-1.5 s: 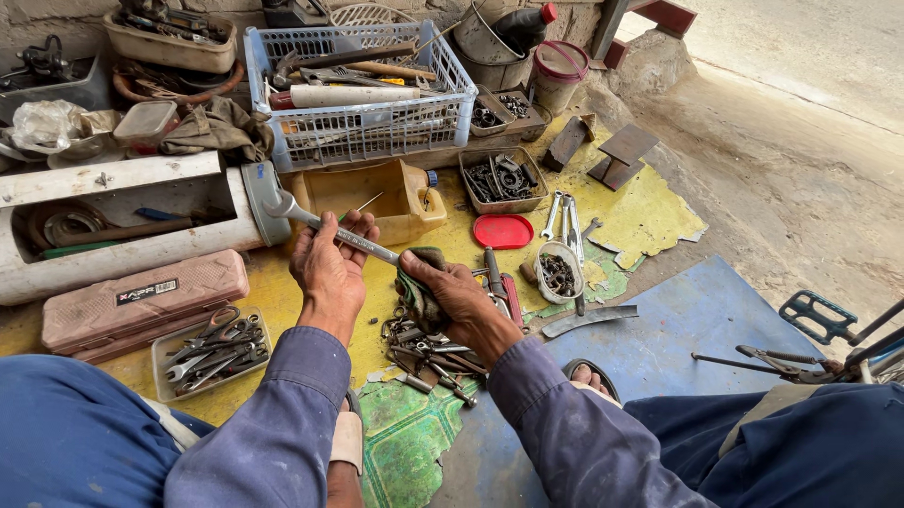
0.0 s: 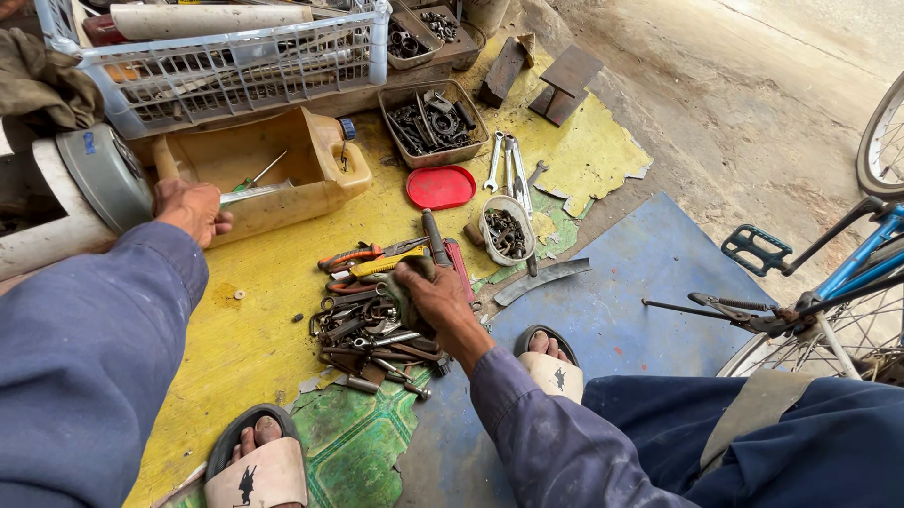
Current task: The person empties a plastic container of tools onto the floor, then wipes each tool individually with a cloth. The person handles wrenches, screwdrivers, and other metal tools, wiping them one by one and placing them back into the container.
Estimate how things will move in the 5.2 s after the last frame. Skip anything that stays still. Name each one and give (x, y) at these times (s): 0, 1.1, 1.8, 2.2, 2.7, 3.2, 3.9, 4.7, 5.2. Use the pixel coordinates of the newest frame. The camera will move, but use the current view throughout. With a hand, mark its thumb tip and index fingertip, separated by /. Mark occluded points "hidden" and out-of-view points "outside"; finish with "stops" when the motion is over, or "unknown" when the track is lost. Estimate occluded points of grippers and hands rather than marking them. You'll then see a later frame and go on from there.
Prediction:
dirty olive cloth: (412, 279) (450, 279) (395, 303) (437, 264) (472, 249) (405, 275) (425, 284) (408, 288) (406, 289)
dark open-end wrench: hidden hidden (367, 304) (426, 290) (454, 288) (429, 240) (424, 251) (412, 254) (416, 249)
left hand: (211, 195)/(205, 189) (353, 328)/(344, 319) (380, 300)/(370, 308) (430, 306)/(421, 316) (449, 306)/(441, 315) (401, 303)/(402, 316) (302, 314)/(304, 302) (394, 286)/(392, 283) (391, 283)/(391, 275)
right hand: (399, 266)/(395, 279) (470, 255)/(455, 247) (398, 275)/(389, 284) (450, 234)/(444, 236) (491, 225)/(477, 226) (413, 252)/(407, 255) (416, 263)/(416, 284) (402, 266)/(398, 283) (402, 262)/(396, 270)

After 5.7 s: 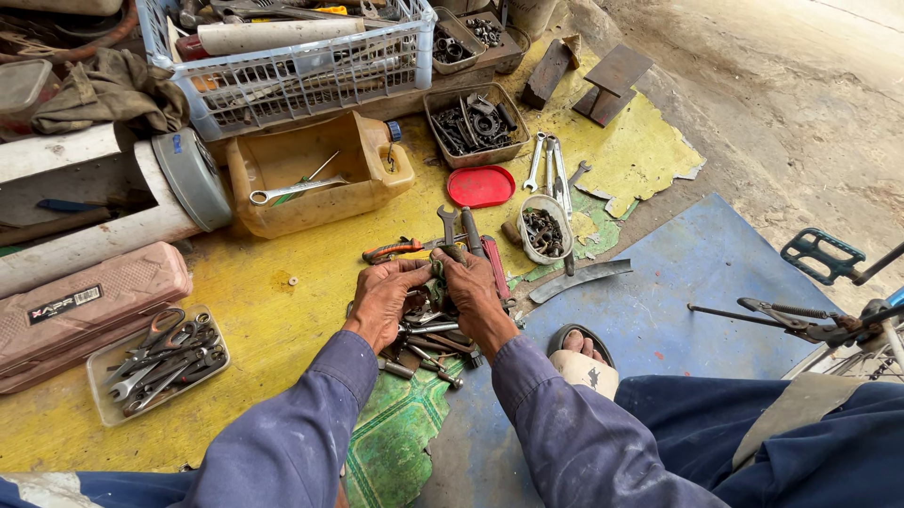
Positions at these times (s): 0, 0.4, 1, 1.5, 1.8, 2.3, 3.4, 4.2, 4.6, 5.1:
dirty olive cloth: (439, 279) (438, 278) (439, 278) (429, 277) (482, 261) (547, 228) (394, 257) (413, 246) (391, 234) (397, 212)
dark open-end wrench: (449, 238) (443, 238) (447, 231) (425, 228) (489, 229) (554, 195) (374, 196) (394, 212) (416, 249) (427, 237)
left hand: (428, 268)/(428, 267) (420, 264)/(421, 261) (422, 259)/(423, 257) (406, 252)/(412, 257) (414, 256)/(428, 277) (416, 266)/(427, 282) (383, 215)/(391, 215) (382, 239)/(394, 252) (402, 252)/(415, 266) (419, 256)/(431, 261)
right hand: (437, 249)/(428, 254) (431, 249)/(424, 257) (437, 241)/(429, 248) (415, 255)/(412, 252) (470, 244)/(470, 245) (540, 212)/(544, 210) (401, 214)/(393, 242) (401, 227)/(413, 202) (428, 215)/(425, 228) (439, 199)/(434, 212)

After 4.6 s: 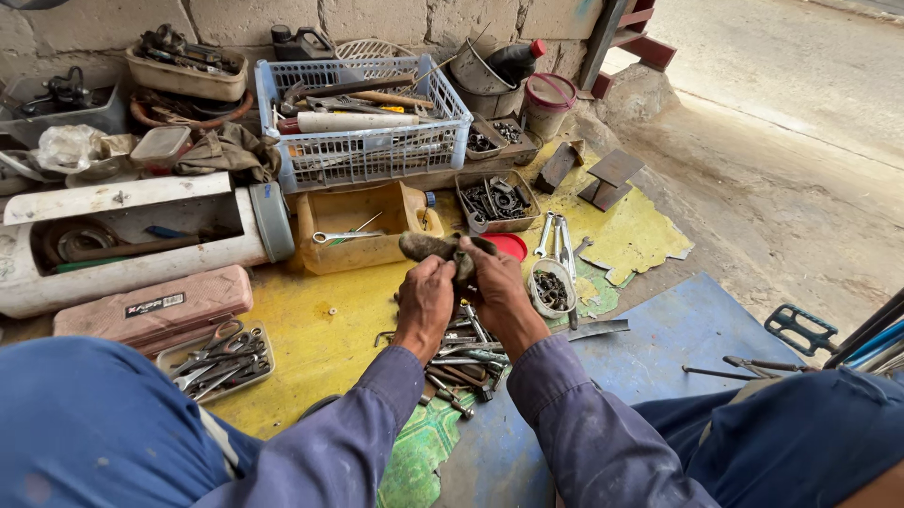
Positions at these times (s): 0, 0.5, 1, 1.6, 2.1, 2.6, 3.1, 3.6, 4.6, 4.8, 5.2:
silver combination wrench: (347, 236) (347, 236) (347, 236) (347, 236) (347, 236) (347, 236) (347, 236) (347, 236) (381, 226) stops
dirty olive cloth: (438, 251) (444, 235) (450, 255) (447, 283) (428, 289) (481, 268) (428, 290) (456, 287) (460, 287) (454, 289) (426, 308)
dark open-end wrench: (455, 262) (464, 252) (451, 217) (425, 254) (399, 256) (464, 252) (399, 266) (442, 268) (448, 268) (441, 270) (395, 276)
left hand: (446, 260)/(453, 275) (458, 264)/(465, 271) (438, 232)/(434, 240) (423, 236)/(440, 253) (388, 224)/(405, 234) (464, 245)/(479, 250) (384, 244)/(402, 250) (439, 249)/(456, 259) (372, 222)/(371, 238) (430, 244)/(435, 254) (387, 248)/(392, 251)
right hand: (466, 239)/(462, 250) (475, 228)/(470, 239) (455, 245)/(449, 251) (434, 272)/(433, 283) (421, 283)/(419, 293) (470, 254)/(466, 259) (415, 291)/(426, 303) (447, 269)/(443, 284) (452, 272)/(449, 285) (447, 274)/(443, 284) (415, 299)/(410, 307)

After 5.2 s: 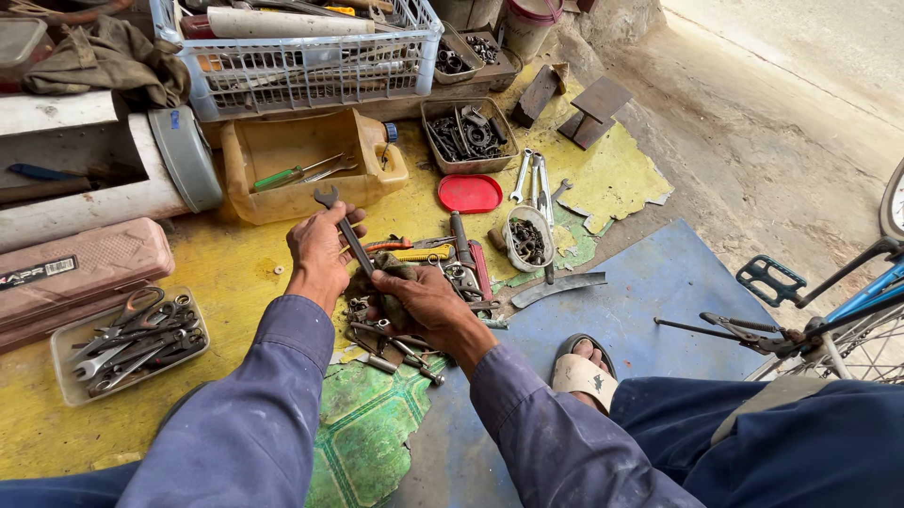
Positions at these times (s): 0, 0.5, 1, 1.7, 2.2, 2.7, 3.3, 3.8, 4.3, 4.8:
dirty olive cloth: (394, 285) (430, 265) (456, 277) (471, 278) (501, 289) (482, 303) (478, 327) (491, 281) (482, 223) (532, 211)
dark open-end wrench: (353, 243) (384, 229) (346, 216) (347, 170) hidden hidden hidden hidden hidden hidden
adjustable wrench: hidden hidden hidden hidden hidden hidden (448, 293) (428, 278) (472, 227) (478, 231)
left hand: (341, 207)/(348, 209) (389, 225)/(397, 231) (352, 212)/(354, 216) (300, 170)/(313, 176) (393, 273)/(401, 280) (407, 305)/(411, 311) (425, 319)/(435, 337) (430, 273)/(429, 285) (471, 246)/(478, 252) (483, 241)/(490, 268)
right hand: (381, 276)/(374, 284) (416, 247)/(408, 253) (447, 257)/(438, 267) (483, 262)/(476, 273) (513, 265)/(511, 280) (484, 311)/(482, 300) (444, 322)/(466, 335) (476, 250)/(479, 275) (498, 172)/(476, 194) (591, 173)/(521, 178)

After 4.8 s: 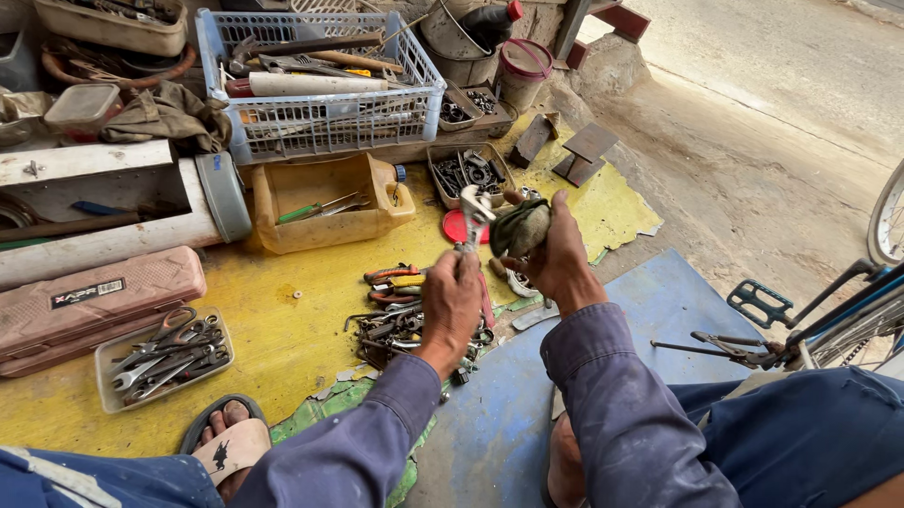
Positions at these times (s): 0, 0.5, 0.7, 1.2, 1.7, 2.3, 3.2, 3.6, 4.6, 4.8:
dirty olive cloth: (518, 229) (466, 249) (457, 249) (479, 213) (522, 234) (525, 236) (501, 241) (468, 242) (423, 273) (414, 255)
adjustable wrench: (470, 243) (412, 214) (394, 211) (443, 219) (508, 261) (515, 273) (495, 278) (475, 266) (425, 244) (413, 239)
left hand: (474, 251)/(481, 275) (437, 232)/(430, 247) (419, 233)/(407, 244) (441, 232)/(452, 256) (504, 271)/(503, 285) (515, 282)/(509, 297) (493, 273)/(488, 300) (477, 262)/(484, 285) (411, 206)/(425, 218) (393, 203)/(405, 212)
right hand: (566, 195)/(508, 201) (493, 209)/(458, 219) (485, 214)/(460, 235) (512, 186)/(480, 197) (537, 187)/(513, 226) (561, 197)/(542, 231) (568, 198)/(520, 221) (519, 197)/(470, 221) (421, 227)/(410, 254) (423, 237)/(410, 250)

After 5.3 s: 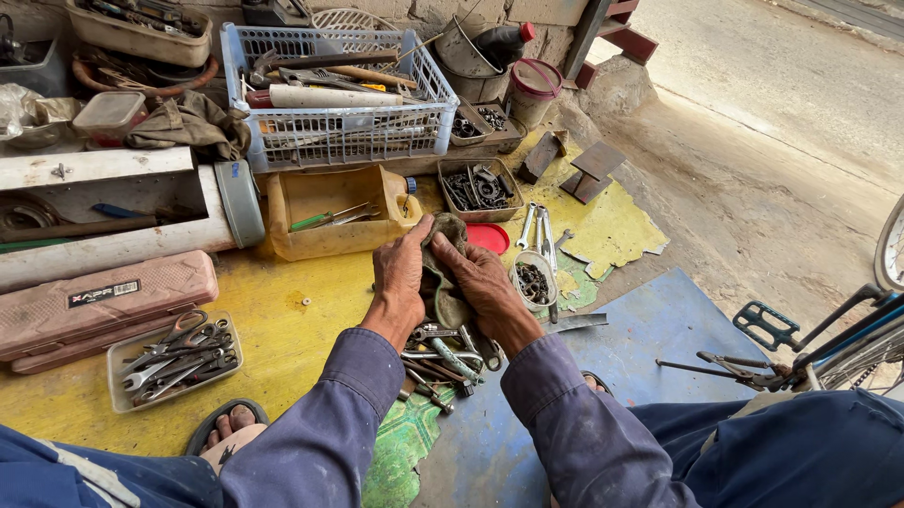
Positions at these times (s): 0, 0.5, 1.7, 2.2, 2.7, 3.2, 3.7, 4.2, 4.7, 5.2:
dirty olive cloth: (446, 271) (424, 288) (430, 260) (425, 284) (423, 288) (430, 261) (422, 287) (419, 266) (428, 269) (450, 247)
adjustable wrench: (445, 268) (413, 247) (424, 232) (391, 235) (363, 227) (409, 211) (361, 214) (352, 216) (410, 217) (439, 226)
left hand: (425, 216)/(434, 223) (384, 197)/(395, 209) (408, 175)/(421, 205) (357, 176)/(376, 196) (305, 157)/(326, 167) (374, 155)/(410, 170) (285, 141)/(316, 148) (271, 143)/(293, 150) (380, 158)/(402, 177) (414, 163)/(460, 190)
right hand: (440, 239)/(430, 255) (420, 259)/(409, 281) (418, 230)/(410, 225) (412, 249)/(406, 270) (419, 255)/(407, 271) (430, 224)/(403, 234) (423, 234)/(391, 250) (408, 248)/(401, 255) (412, 240)/(403, 249) (461, 203)/(436, 224)

